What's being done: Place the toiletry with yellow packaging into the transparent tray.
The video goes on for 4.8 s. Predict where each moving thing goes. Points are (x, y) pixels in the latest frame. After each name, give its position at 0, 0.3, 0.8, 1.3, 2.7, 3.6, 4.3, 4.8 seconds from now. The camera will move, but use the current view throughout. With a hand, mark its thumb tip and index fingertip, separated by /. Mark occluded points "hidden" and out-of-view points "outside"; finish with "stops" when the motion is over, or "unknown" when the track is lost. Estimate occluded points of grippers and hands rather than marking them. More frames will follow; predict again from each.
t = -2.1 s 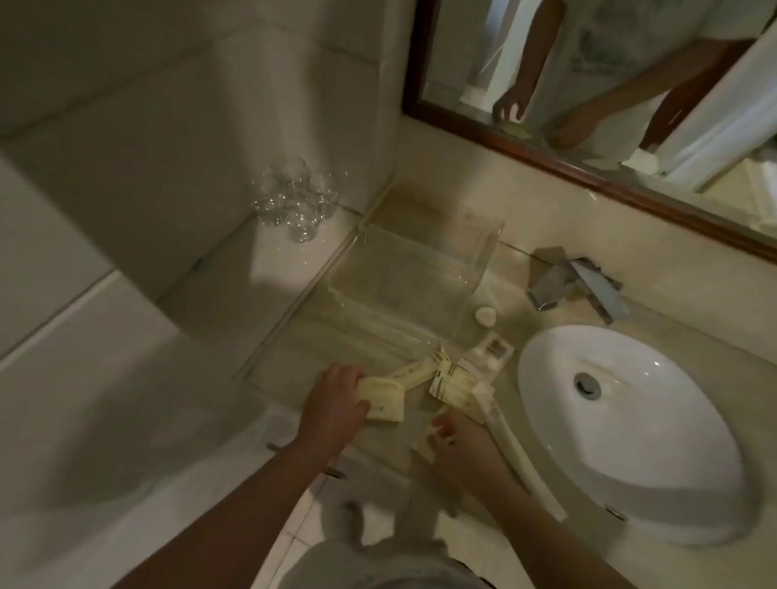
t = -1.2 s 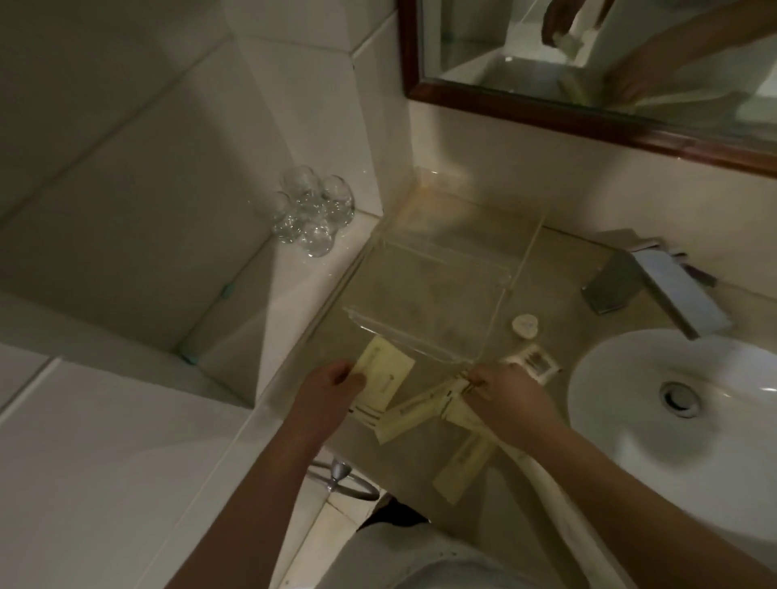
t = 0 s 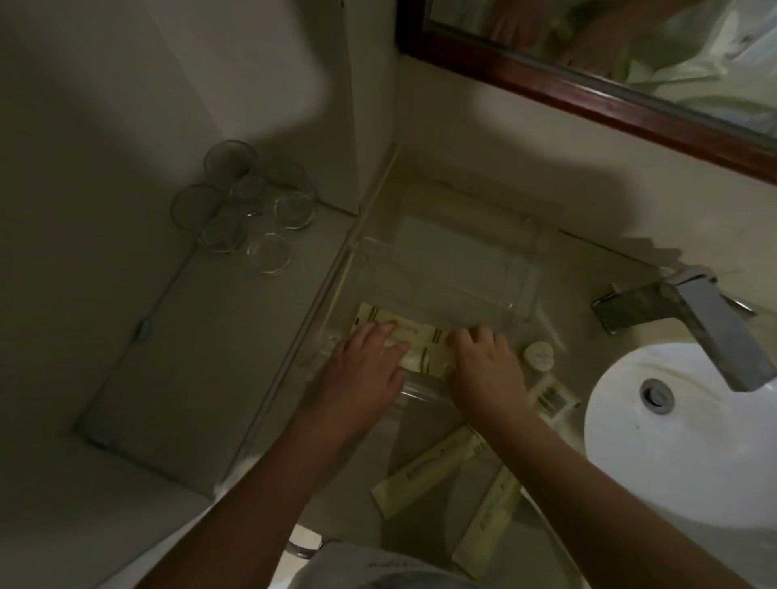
small yellow packet: (388, 333) (384, 334) (367, 331) stops
long yellow packet: (425, 471) (425, 471) (425, 471) (452, 482) (400, 324) (427, 288) stops
long yellow packet: (489, 520) (489, 520) (489, 520) (485, 524) (483, 382) (453, 328) (419, 310) (414, 306)
left hand: (402, 369)/(405, 344) (397, 368)/(398, 341) (415, 412)/(413, 408) (432, 497)/(427, 489) (411, 325)/(407, 331) (395, 309)/(413, 305) (420, 357)/(414, 314) (419, 348)/(394, 312)
right hand: (456, 367)/(456, 342) (452, 363)/(451, 337) (500, 421)/(493, 410) (516, 509)/(495, 487) (483, 394)/(466, 364) (487, 347)/(473, 338) (451, 358)/(469, 322) (437, 340)/(470, 309)

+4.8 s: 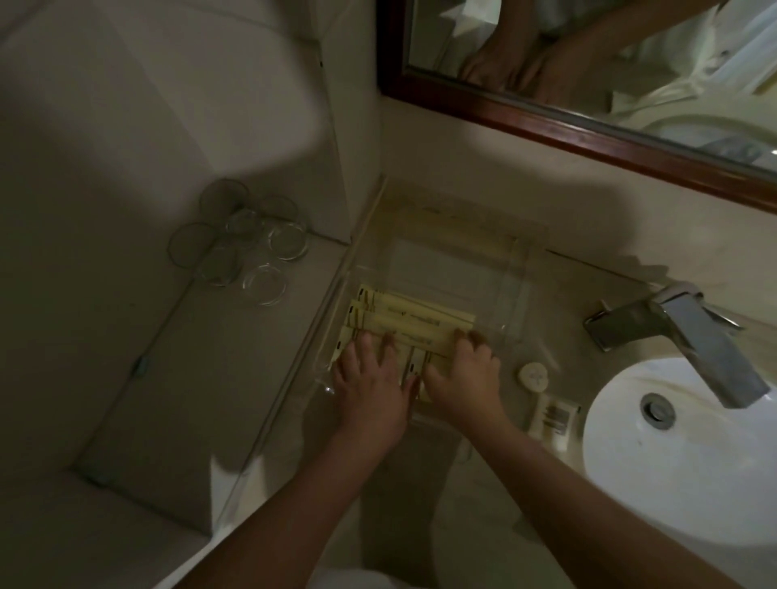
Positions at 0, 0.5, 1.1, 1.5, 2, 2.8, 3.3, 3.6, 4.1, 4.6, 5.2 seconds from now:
small round white soap: (533, 376) (533, 376) (533, 376) (530, 377) (473, 362) (487, 329) stops
clear toiletry packet with label: (554, 424) (554, 424) (554, 424) hidden hidden (550, 414) (564, 409) (515, 390) (393, 319) (381, 307) (377, 304)
left hand: (413, 374)/(388, 337) (416, 385)/(409, 332) (445, 379)/(435, 331) (456, 388)/(452, 348) (481, 356)/(480, 343) (493, 329)/(484, 337) (452, 390)/(440, 361) (411, 386)/(391, 358) (373, 374)/(357, 336) (394, 361)/(396, 321) (499, 446)/(512, 416)
right hand: (430, 365)/(462, 333) (425, 363)/(453, 331) (543, 389)/(561, 358) (518, 382)/(532, 357) (509, 390)/(518, 341) (544, 433)/(571, 433) (574, 427)/(573, 442) (527, 412)/(533, 417) (419, 327)/(419, 335) (410, 320)/(424, 315) (577, 511)/(603, 500)

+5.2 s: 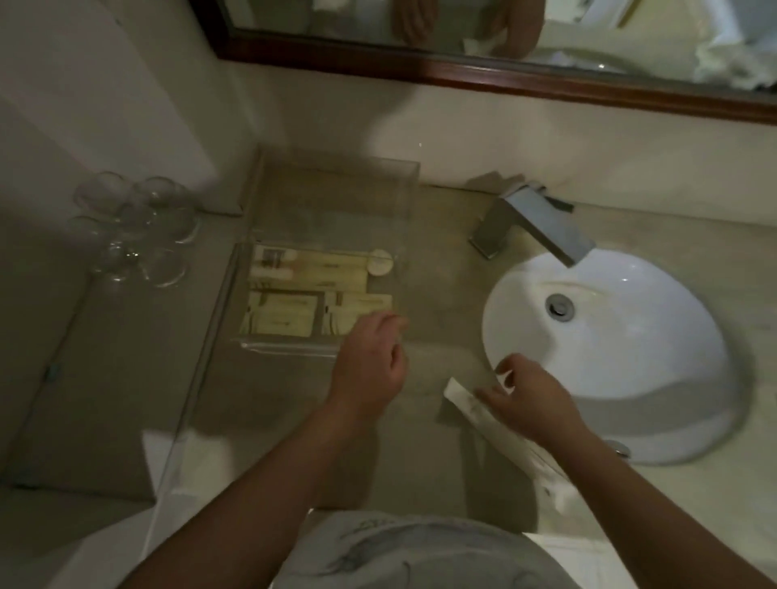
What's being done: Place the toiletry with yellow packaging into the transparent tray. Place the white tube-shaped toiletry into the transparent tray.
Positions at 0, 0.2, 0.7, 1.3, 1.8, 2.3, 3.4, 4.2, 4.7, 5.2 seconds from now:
long white toiletry sleeve: (500, 434) (483, 425) (397, 387) (307, 318) (309, 323) (321, 328) hidden hidden hidden (308, 327)
left hand: (395, 347)/(403, 321) (456, 391)/(439, 364) (349, 376)/(351, 365) (252, 308)/(252, 304) (296, 334)/(291, 303) (293, 354)/(289, 323) outside outside outside (776, 471)/(750, 451)
right hand: (476, 387)/(497, 374) (489, 434)/(500, 429) (440, 404)/(444, 411) (346, 312)/(348, 308) (339, 321)/(336, 308) (364, 326)/(366, 306) outside outside outside outside

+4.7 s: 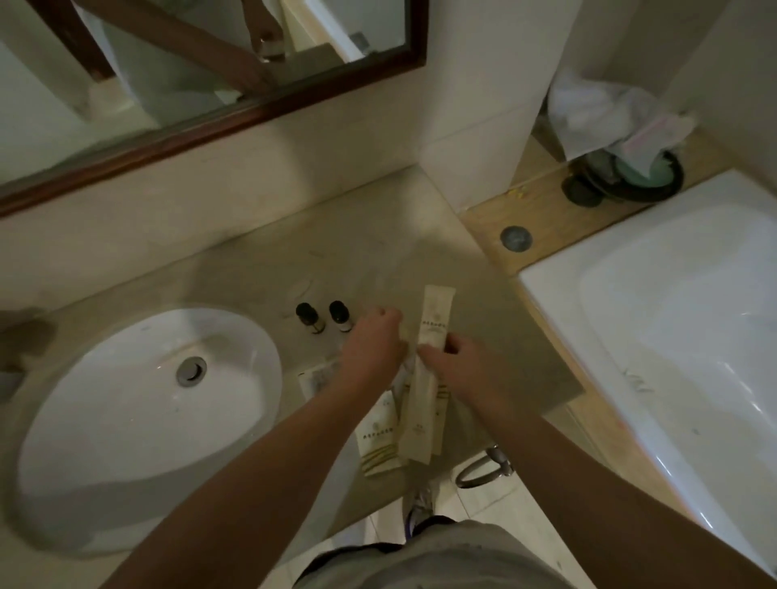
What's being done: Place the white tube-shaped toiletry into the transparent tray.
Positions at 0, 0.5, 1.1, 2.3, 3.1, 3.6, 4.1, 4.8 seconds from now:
long white toiletry sleeve: (426, 374) (21, 587) outside outside outside stops
small round white soap: (236, 429) (20, 576) outside outside outside outside outside outside
left hand: (398, 335)/(399, 314) (66, 549)/(65, 534) outside outside outside outside outside outside
right hand: (420, 342)/(422, 339) (23, 553)/(26, 560) outside outside outside outside outside outside

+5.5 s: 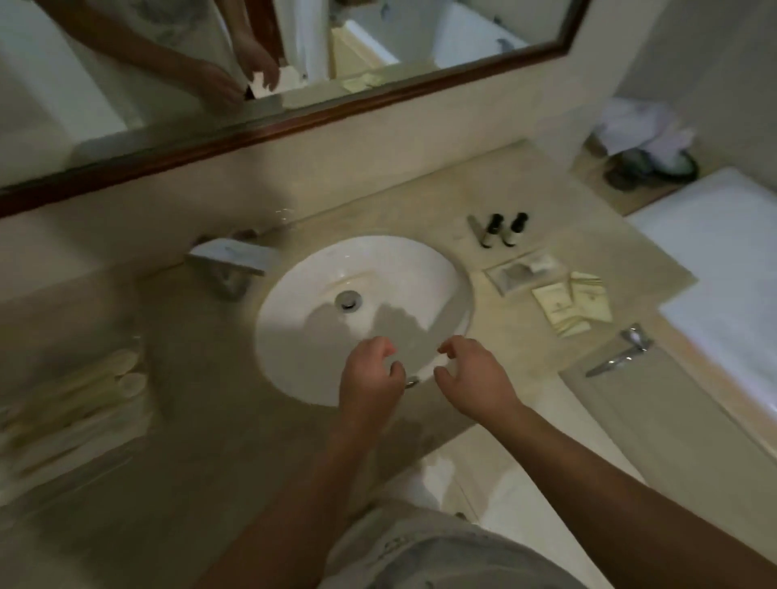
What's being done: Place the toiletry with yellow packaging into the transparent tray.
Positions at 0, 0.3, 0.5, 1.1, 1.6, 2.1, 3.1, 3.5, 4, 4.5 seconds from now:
yellow striped sachet: (560, 308) (560, 308) (560, 308) (567, 304) (559, 311) (409, 400) (111, 458) (28, 453) (4, 428) (5, 428)
yellow striped sachet: (590, 296) (590, 296) (590, 296) (586, 291) (571, 283) (409, 356) (158, 402) (129, 386) (80, 401) (74, 398)
left hand: (393, 367)/(391, 355) (504, 347)/(500, 336) (524, 314)/(516, 311) (570, 306)/(551, 278) (554, 304)/(550, 306) (391, 406)/(389, 398) (69, 490)/(65, 477) outside outside outside
right hand: (436, 367)/(442, 348) (543, 353)/(546, 337) (557, 325)/(558, 312) (580, 296)/(602, 270) (583, 283)/(568, 257) (428, 350)/(409, 345) (148, 375)/(144, 363) (137, 389)/(141, 358) (93, 405)/(81, 389) (87, 398)/(80, 391)

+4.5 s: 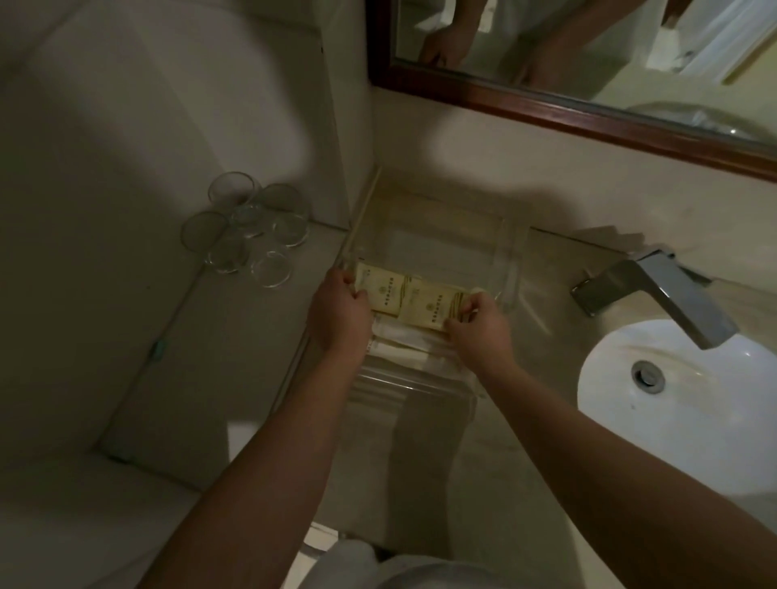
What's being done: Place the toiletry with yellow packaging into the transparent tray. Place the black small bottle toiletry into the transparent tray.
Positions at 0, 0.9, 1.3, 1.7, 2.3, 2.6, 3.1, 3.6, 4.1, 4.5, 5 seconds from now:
small black bottle: outside outside outside outside outside outside outside outside outside outside (620, 535)
left hand: (359, 291)/(350, 279) (389, 326)/(388, 295) (387, 320)/(384, 293) (396, 328)/(390, 291) outside outside outside outside outside outside outside
right hand: (453, 321)/(460, 315) (390, 339)/(407, 305) (396, 335)/(415, 305) (416, 341)/(439, 306) outside outside outside outside outside outside (651, 586)/(634, 548)

